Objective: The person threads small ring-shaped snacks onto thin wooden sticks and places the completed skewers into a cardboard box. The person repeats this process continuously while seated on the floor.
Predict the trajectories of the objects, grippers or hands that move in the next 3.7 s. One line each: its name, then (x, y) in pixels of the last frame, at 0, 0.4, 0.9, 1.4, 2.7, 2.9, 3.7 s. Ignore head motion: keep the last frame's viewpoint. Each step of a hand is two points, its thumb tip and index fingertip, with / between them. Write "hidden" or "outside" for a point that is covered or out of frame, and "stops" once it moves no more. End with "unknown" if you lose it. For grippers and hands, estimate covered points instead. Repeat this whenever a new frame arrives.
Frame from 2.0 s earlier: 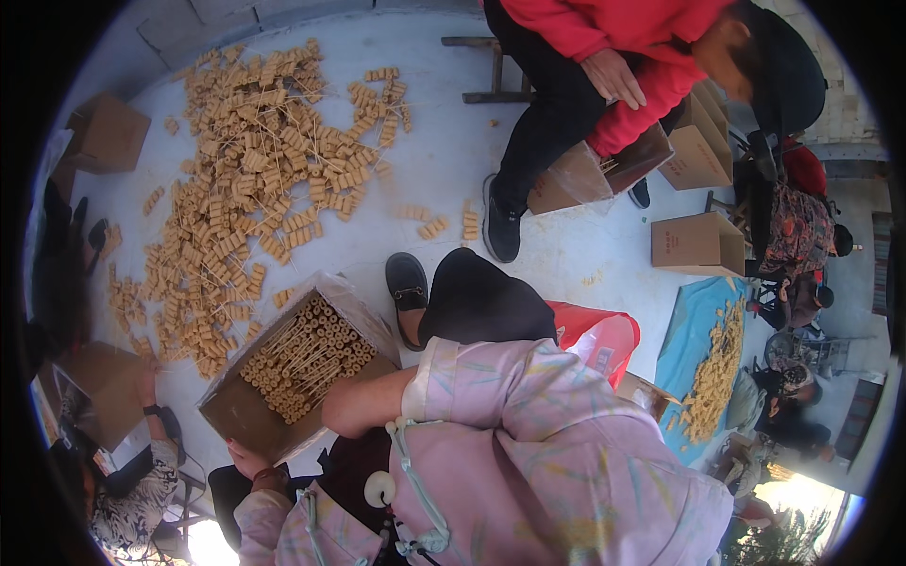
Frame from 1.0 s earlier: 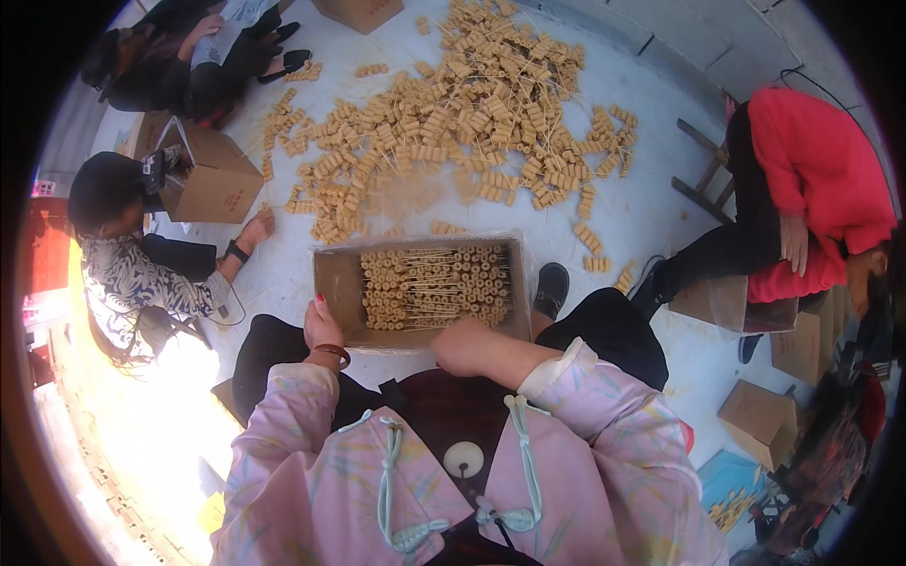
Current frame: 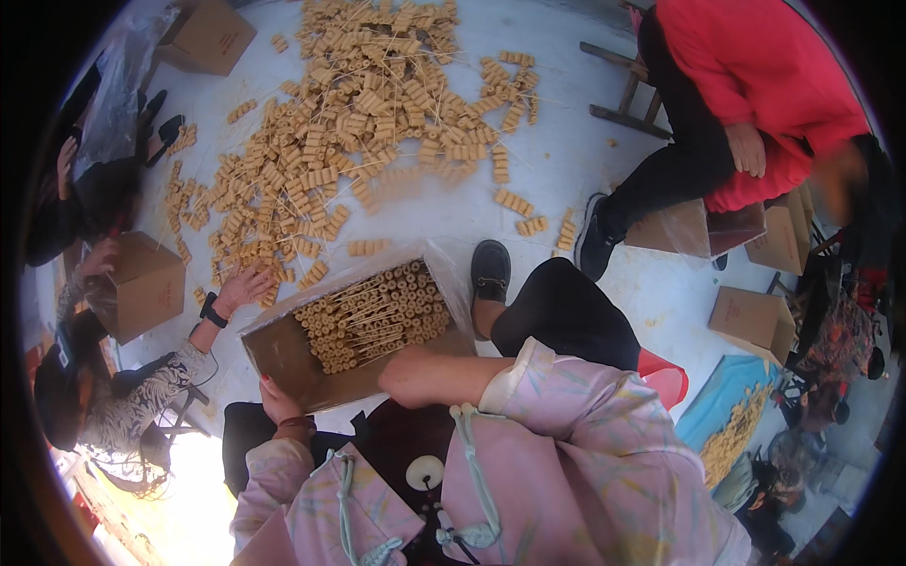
right hand: (401, 394)/(405, 392) (406, 391)/(407, 389) (406, 386)/(410, 383) (409, 385)/(409, 382) (410, 385)/(410, 382) (411, 387)/(410, 384) (378, 407)/(380, 402)

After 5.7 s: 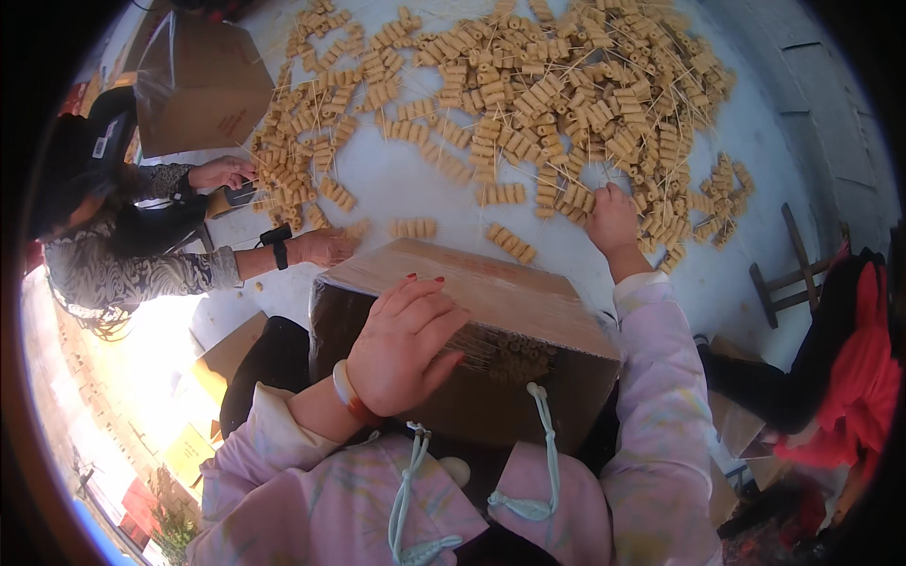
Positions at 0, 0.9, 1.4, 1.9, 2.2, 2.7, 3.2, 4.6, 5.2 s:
bunch of ring snack skewers: hidden (446, 237) (386, 211) (397, 211) (443, 243) (414, 238) (449, 289) (391, 256) (464, 290)
left hand: (449, 360)/(468, 315) (416, 283)/(408, 226) (390, 257)/(390, 222) (422, 256)/(425, 218) (428, 298)/(446, 238) (419, 270)/(436, 236) (432, 300)/(456, 265) (373, 259)/(406, 236) (452, 340)/(464, 283)
right hand: (595, 215)/(599, 193) (544, 221)/(525, 164) (569, 211)/(570, 211) (534, 323)/(529, 322) (488, 357)/(484, 354) (469, 356)/(478, 337) (451, 332)/(482, 273) (547, 157)/(547, 161) (652, 256)/(656, 255)

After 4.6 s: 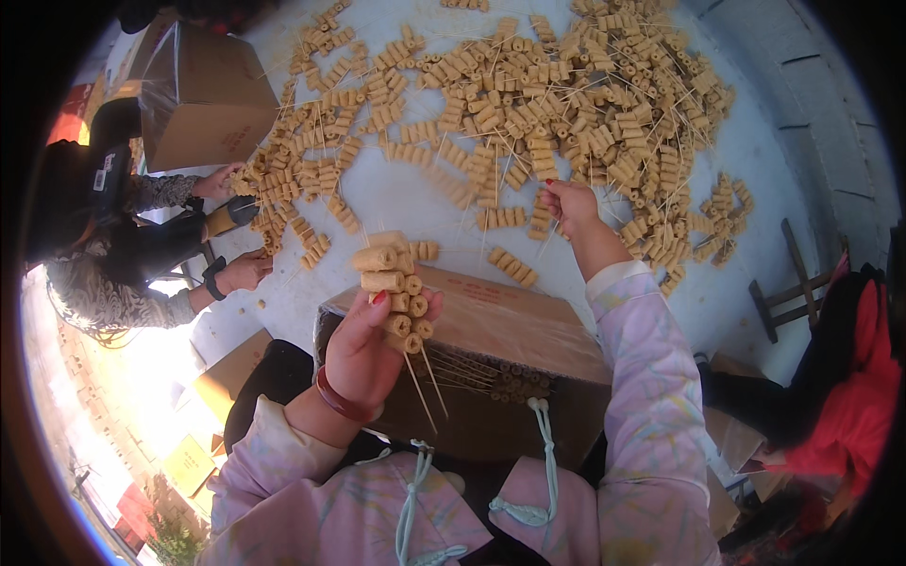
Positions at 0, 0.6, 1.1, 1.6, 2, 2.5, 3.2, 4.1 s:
bunch of ring snack skewers: (395, 290) (468, 329) (472, 452) (483, 408) (497, 368) (485, 352) (462, 344) (489, 379)
left hand: (378, 294)/(409, 268) (457, 377)/(469, 320) (464, 494)/(516, 410) (469, 447)/(509, 372) (474, 399)/(493, 333) (444, 382)/(491, 334) (435, 376)/(486, 318) (470, 400)/(505, 330)
right hand: (549, 181)/(549, 186) (654, 286)/(657, 285) (625, 466)/(641, 464) (546, 429)/(557, 376) (506, 400)/(534, 361) (506, 369)/(534, 336) (502, 392)/(527, 344) (541, 368)/(542, 340)

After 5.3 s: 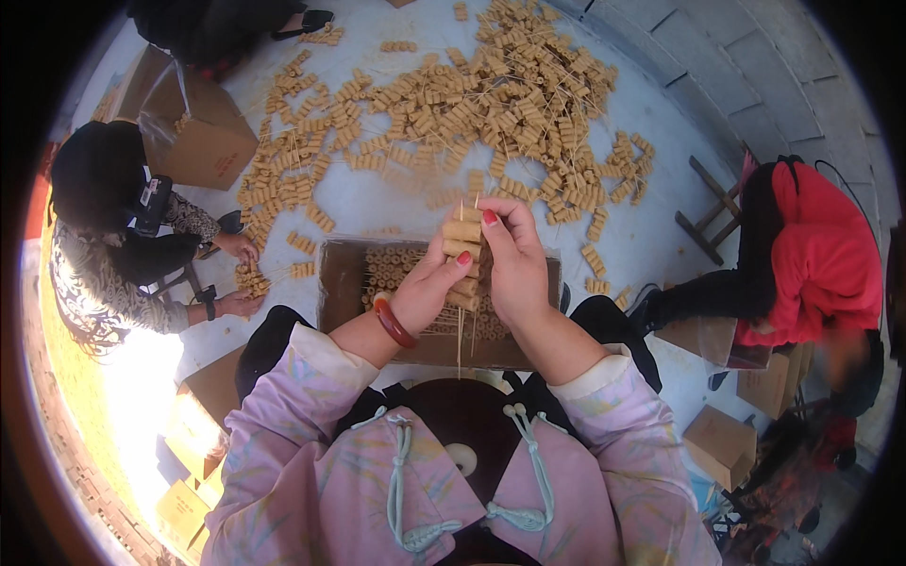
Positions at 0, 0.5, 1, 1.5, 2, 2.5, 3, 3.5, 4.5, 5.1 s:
bunch of ring snack skewers: (463, 255) (457, 254) (441, 251) (412, 222) (379, 216) (380, 218) (392, 209) (383, 214) (374, 210) (383, 220)
left hand: (466, 253)/(461, 206) (449, 239)/(465, 217) (426, 233)/(455, 221) (382, 203)/(413, 189) (357, 199)/(376, 193) (359, 201)/(383, 195) (348, 201)/(393, 173) (339, 205)/(391, 175) (348, 198)/(371, 191) (342, 216)/(393, 182)
right hand: (490, 218)/(482, 207) (462, 240)/(473, 209) (435, 266)/(463, 207) (440, 212)/(449, 165) (552, 217)/(554, 206) (546, 225)/(547, 221) (461, 273)/(468, 269) (426, 294)/(429, 288) (490, 213)/(485, 209) (524, 262)/(519, 251)

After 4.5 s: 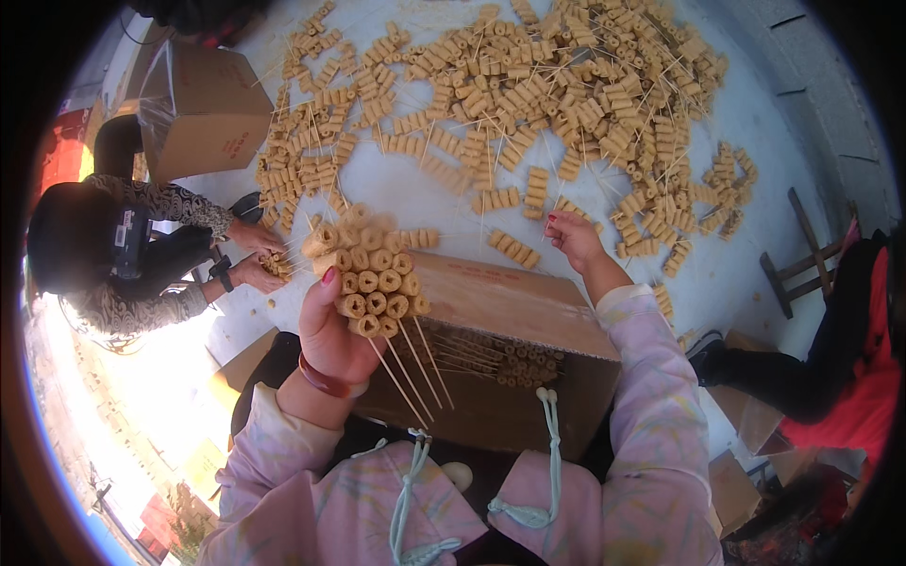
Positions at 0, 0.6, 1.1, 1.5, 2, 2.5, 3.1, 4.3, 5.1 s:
bunch of ring snack skewers: (369, 275) (362, 331) (354, 421) (353, 445) (361, 418) (368, 428) (346, 397) (461, 349) (472, 346)
left hand: (325, 271)/(372, 233) (300, 334)/(378, 267) (282, 446)/(340, 395) (301, 437)/(353, 414) (340, 420)/(374, 384) (335, 430)/(375, 397) (342, 432)/(354, 369) (392, 336)/(398, 307) (443, 362)/(443, 331)
right hand: (551, 221)/(547, 214) (566, 372)/(564, 355) (458, 470)/(459, 462) (441, 498)/(465, 479) (384, 453)/(401, 421) (374, 453)/(404, 423) (376, 424)/(362, 356) (476, 368)/(461, 323) (484, 357)/(481, 319)

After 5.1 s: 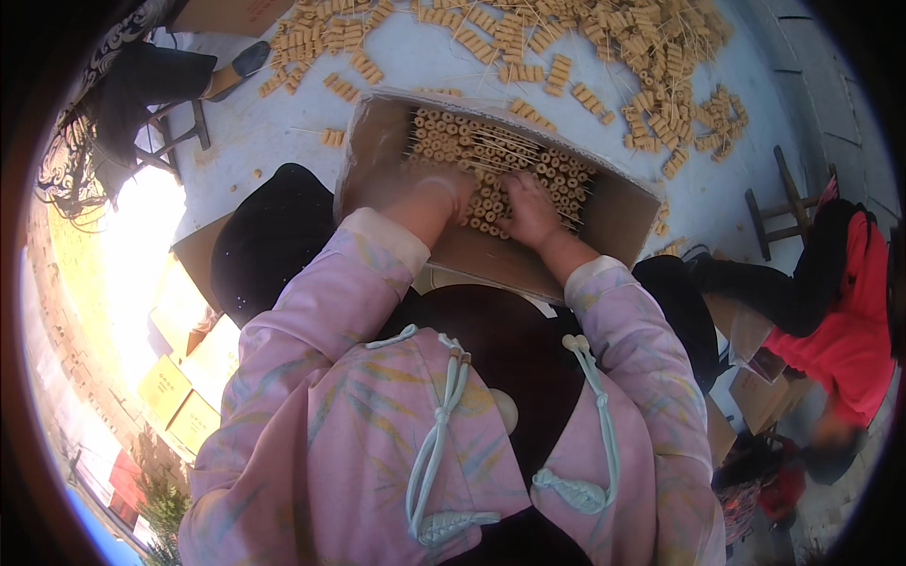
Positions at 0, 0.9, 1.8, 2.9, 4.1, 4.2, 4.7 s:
bunch of ring snack skewers: (490, 207) (491, 208) (493, 210) (493, 216) (495, 225) (496, 224) (509, 212)
single ring snack skewer: (592, 103) (592, 103) (592, 103) (592, 103) (636, 138) (631, 138) (622, 124)
left hand: (458, 221)/(458, 192) (459, 203)/(480, 178) (474, 197)/(496, 173) (479, 219)/(499, 186) (481, 228)/(492, 200) (483, 228)/(496, 199) (509, 218)/(527, 198)
right hand: (501, 220)/(502, 178) (509, 212)/(506, 184) (517, 215)/(510, 188) (505, 217)/(500, 202) (627, 147)/(627, 153) (622, 132)/(619, 139) (621, 139)/(626, 145)

